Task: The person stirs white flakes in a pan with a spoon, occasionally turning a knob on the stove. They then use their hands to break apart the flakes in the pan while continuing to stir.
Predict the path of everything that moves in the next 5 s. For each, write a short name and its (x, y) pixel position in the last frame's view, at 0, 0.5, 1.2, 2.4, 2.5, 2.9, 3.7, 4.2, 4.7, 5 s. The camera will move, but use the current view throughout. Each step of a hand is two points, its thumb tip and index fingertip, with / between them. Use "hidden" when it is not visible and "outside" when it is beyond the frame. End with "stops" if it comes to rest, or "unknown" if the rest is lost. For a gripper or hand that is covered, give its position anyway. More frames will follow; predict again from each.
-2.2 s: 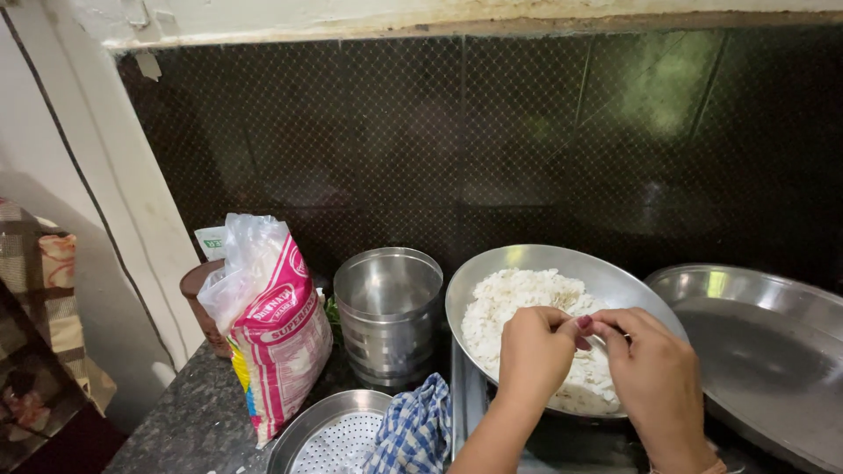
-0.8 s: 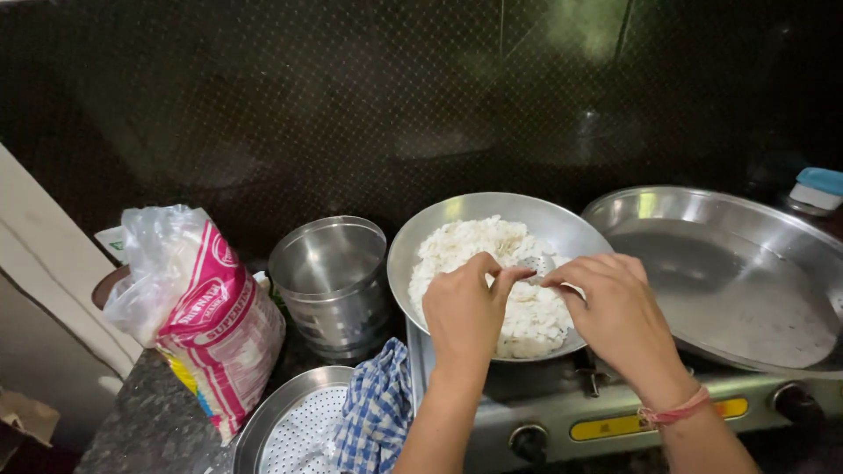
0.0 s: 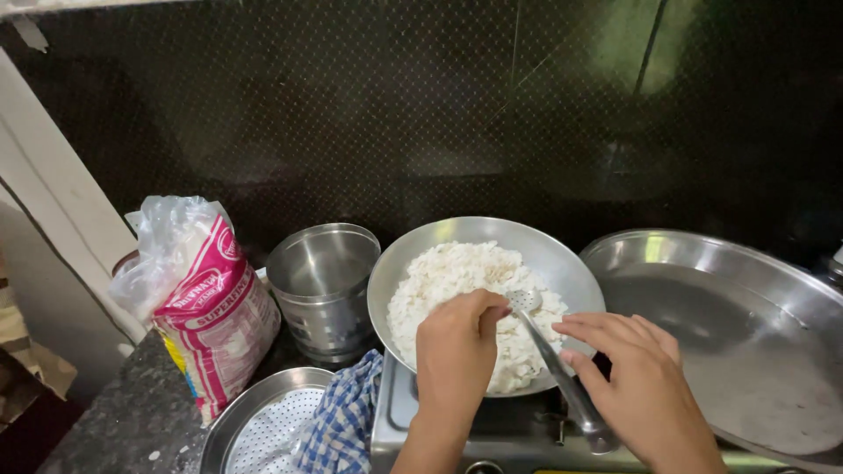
slotted steel spoon: (551, 358) (551, 358) (595, 296) (597, 317) (581, 316) (575, 277) (652, 264) (555, 311) (582, 294) (565, 332)
left hand: (497, 308)/(499, 305) (477, 330)/(505, 286) (486, 320)/(492, 307) (459, 322)/(458, 311) (457, 322)/(456, 311) (449, 322)/(448, 312) (458, 320)/(454, 311) (452, 320)/(449, 313) (458, 326)/(456, 320) (459, 327)/(457, 320)
right hand: (561, 349)/(555, 326) (585, 417)/(560, 375) (650, 319)/(650, 301) (647, 328)/(622, 313) (622, 321)/(607, 308) (632, 286)/(645, 304) (716, 254)/(713, 249) (606, 312)/(613, 316) (650, 321)/(645, 326) (627, 361)/(625, 347)

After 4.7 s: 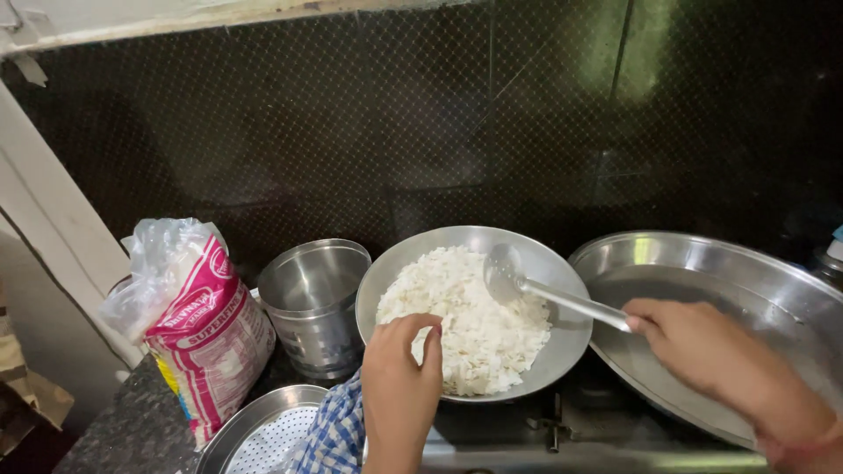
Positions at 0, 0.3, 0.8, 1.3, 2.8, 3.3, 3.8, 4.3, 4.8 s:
slotted steel spoon: (560, 298) (543, 335) (554, 324) (588, 326) (566, 334) (632, 327) (588, 347) (573, 341) (564, 327)
left hand: (436, 332)/(434, 326) (437, 333)/(435, 326) (436, 331)/(432, 323) (434, 338)/(433, 330) (438, 339)/(432, 323) (414, 334)/(410, 324) stops
right hand: (631, 323)/(628, 329) (608, 364)/(608, 351) (618, 326)/(609, 318) (621, 345)/(613, 333) (590, 337)/(578, 330) (663, 340)/(654, 334) (603, 354)/(593, 340) (601, 369)/(595, 345) (643, 338)/(630, 333)

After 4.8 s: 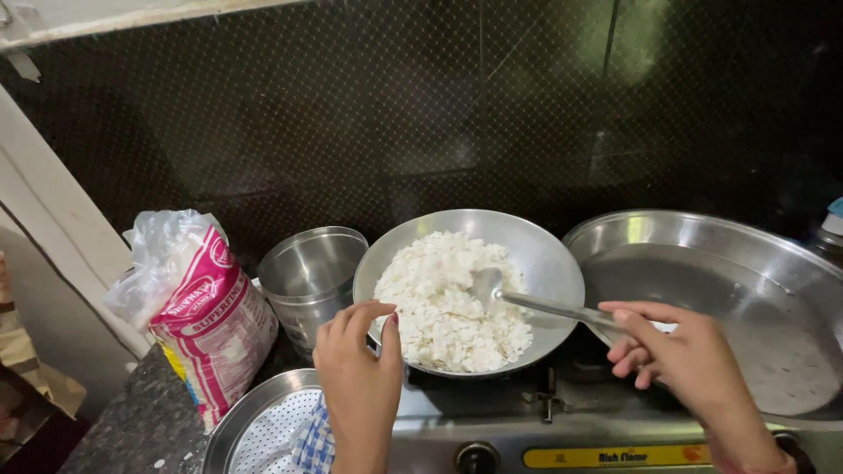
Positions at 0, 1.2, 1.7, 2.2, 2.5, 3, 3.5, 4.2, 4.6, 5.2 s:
slotted steel spoon: (547, 305) (520, 349) (527, 348) (534, 334) (559, 327) (563, 298) (519, 305) (495, 325) (534, 302) (470, 304)
left hand: (392, 320)/(388, 312) (384, 320)/(378, 302) (386, 319)/(379, 303) (388, 319)/(380, 302) (386, 320)/(380, 303) (385, 321)/(380, 305) (377, 318)/(373, 300) (353, 311)/(355, 294) (340, 309)/(345, 291) (347, 302)/(367, 285)
right hand: (622, 312)/(611, 309) (617, 373)/(604, 363) (620, 371)/(609, 360) (614, 348)/(606, 339) (635, 332)/(630, 327) (607, 302)/(610, 292) (572, 324)/(571, 312) (586, 356)/(585, 337) (599, 337)/(601, 324) (544, 339)/(547, 324)

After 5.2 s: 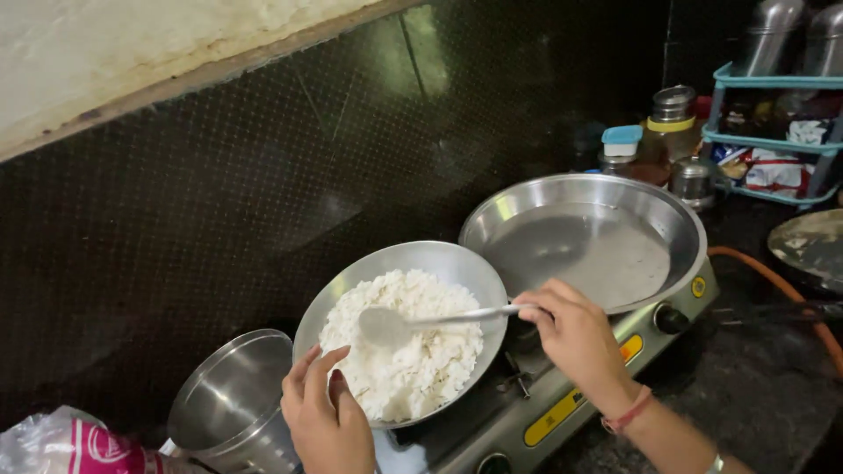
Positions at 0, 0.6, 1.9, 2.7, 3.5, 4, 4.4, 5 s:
slotted steel spoon: (450, 319) (431, 298) (498, 273) (504, 303) (474, 308) (496, 263) (518, 297) (459, 314)
left hand: (337, 383)/(349, 355) (329, 392)/(340, 367) (341, 389)/(346, 362) (337, 398)/(340, 371) (332, 403)/(333, 378) (330, 402)/(330, 378) (334, 400)/(327, 380) (326, 406)/(318, 386)
right hand: (523, 312)/(518, 299) (491, 297)/(485, 289) (587, 246)/(575, 240) (537, 304)/(533, 293) (539, 301)/(555, 318) (585, 251)/(559, 233) (563, 280)/(557, 264) (525, 311)/(523, 314)

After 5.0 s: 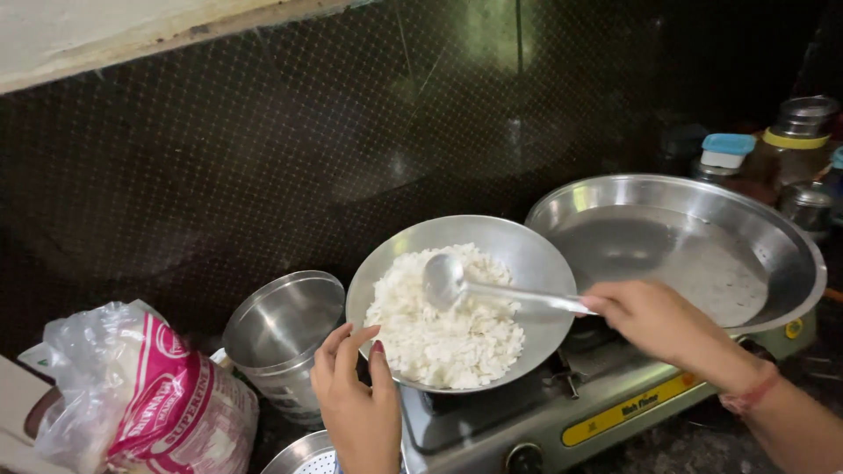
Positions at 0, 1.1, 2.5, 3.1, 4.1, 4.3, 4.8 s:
slotted steel spoon: (516, 295) (553, 309) (515, 307) (567, 254) (539, 303) (497, 306) (526, 269)
left hand: (377, 351)/(373, 331) (360, 331)/(369, 321) (361, 334)/(370, 323) (360, 332)/(370, 321) (355, 336)/(364, 326) stops
right hand: (589, 305)/(584, 308) (610, 316)/(610, 302) (596, 318)/(596, 303) (655, 282)/(650, 265) (576, 312)/(574, 293) (562, 310)/(560, 301) (606, 299)/(605, 298)

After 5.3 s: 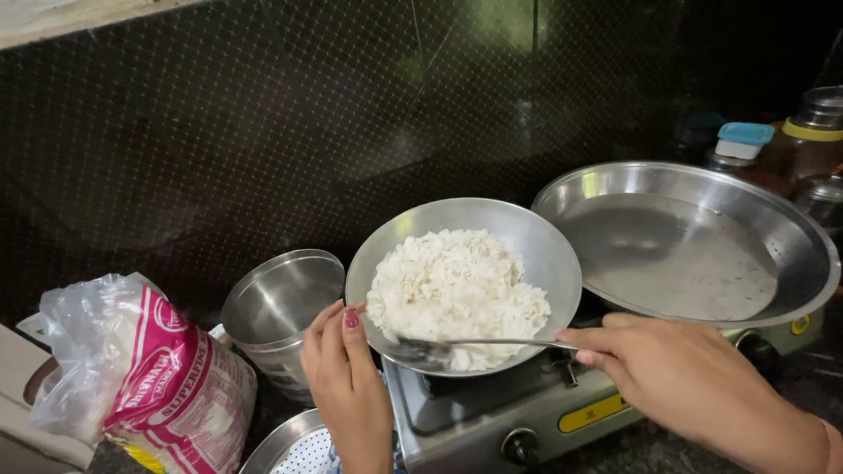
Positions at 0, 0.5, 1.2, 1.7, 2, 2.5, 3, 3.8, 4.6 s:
slotted steel spoon: (498, 342) (535, 278) (521, 280) (572, 232) (590, 239) (601, 263) (547, 289) (558, 261) (495, 325)
right hand: (572, 353)/(554, 342) (595, 291)/(590, 276) (627, 302)/(613, 284) (671, 260)/(658, 245) (675, 240)/(652, 222) (689, 251)/(674, 243) (592, 305)/(584, 281) (637, 283)/(639, 282) (593, 342)/(584, 339)

